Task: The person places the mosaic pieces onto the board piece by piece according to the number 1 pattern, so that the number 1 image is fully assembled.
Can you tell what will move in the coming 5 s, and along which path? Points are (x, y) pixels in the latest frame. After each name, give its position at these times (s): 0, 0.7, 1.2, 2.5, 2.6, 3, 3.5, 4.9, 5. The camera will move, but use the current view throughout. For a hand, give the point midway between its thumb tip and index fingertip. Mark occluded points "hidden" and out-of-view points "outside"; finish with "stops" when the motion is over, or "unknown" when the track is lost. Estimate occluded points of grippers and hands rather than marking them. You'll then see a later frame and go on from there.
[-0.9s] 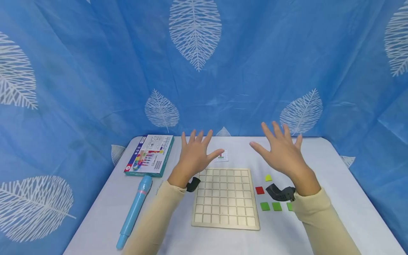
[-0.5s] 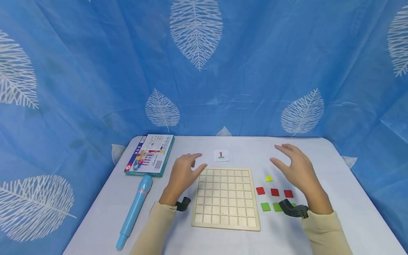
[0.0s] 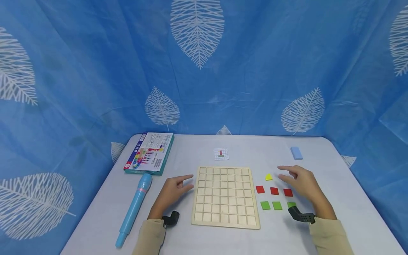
yellow triangle tile: (268, 177) (268, 177) (268, 177) (270, 176) (269, 175) (259, 174) (243, 172) (215, 174) (216, 175)
left hand: (195, 182) (197, 190) (197, 191) unknown
right hand: (281, 174) (274, 177) (273, 178) (275, 177) (274, 176) (264, 176) (246, 173) (218, 175) (218, 175)

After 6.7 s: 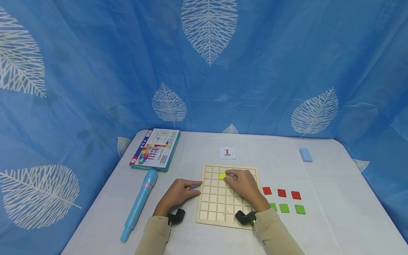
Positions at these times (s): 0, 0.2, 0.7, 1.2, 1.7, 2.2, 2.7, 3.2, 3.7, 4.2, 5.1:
red square tile: (267, 191) (267, 191) (267, 191) (267, 191) (267, 191) (267, 191) (267, 190) (268, 191) (268, 190) (262, 186) (244, 179)
right hand: (226, 176) (230, 171) (250, 167) (272, 182) (270, 191) (271, 191) (271, 192) (272, 193) (271, 191) (265, 189) (247, 182)

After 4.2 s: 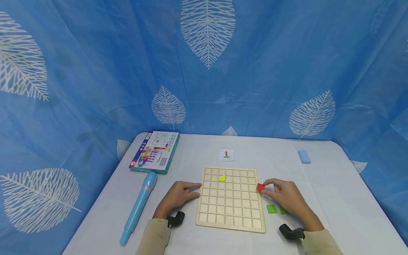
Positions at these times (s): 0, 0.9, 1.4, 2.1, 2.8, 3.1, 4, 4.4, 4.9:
red square tile: (261, 187) (244, 180) (241, 177) (231, 178) stops
right hand: (264, 190) (247, 183) (244, 179) (233, 179) (232, 180) (231, 180) (239, 176) (263, 178) (286, 192)

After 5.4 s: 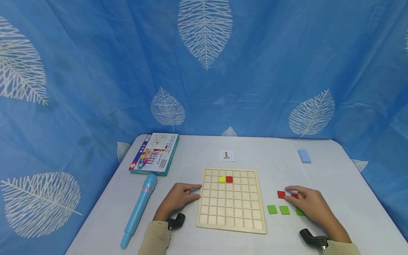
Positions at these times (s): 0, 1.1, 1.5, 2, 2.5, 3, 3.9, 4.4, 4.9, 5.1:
red square tile: (281, 195) (282, 194) (282, 194) (282, 193) (279, 187) (263, 184) (237, 182) (232, 185) stops
right hand: (287, 195) (287, 198) (287, 197) (287, 196) (283, 190) (267, 186) (240, 184) (234, 187) stops

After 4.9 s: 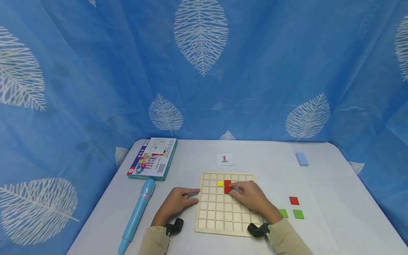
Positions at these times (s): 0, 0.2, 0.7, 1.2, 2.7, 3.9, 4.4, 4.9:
red square tile: (294, 200) (294, 200) (294, 200) (294, 200) (294, 200) (294, 199) (285, 193) (266, 192)
right hand: (230, 191) (230, 192) (230, 192) (239, 187) (300, 200) (298, 200) (289, 196) (271, 196)

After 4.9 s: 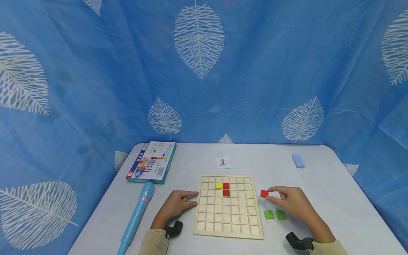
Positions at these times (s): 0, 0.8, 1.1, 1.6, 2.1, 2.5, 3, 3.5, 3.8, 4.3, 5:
red square tile: (264, 193) (237, 200) (230, 201) (226, 200) stops
right hand: (269, 197) (240, 201) (232, 203) (229, 202) (229, 202) (229, 202) (252, 200) (278, 214) (274, 217) stops

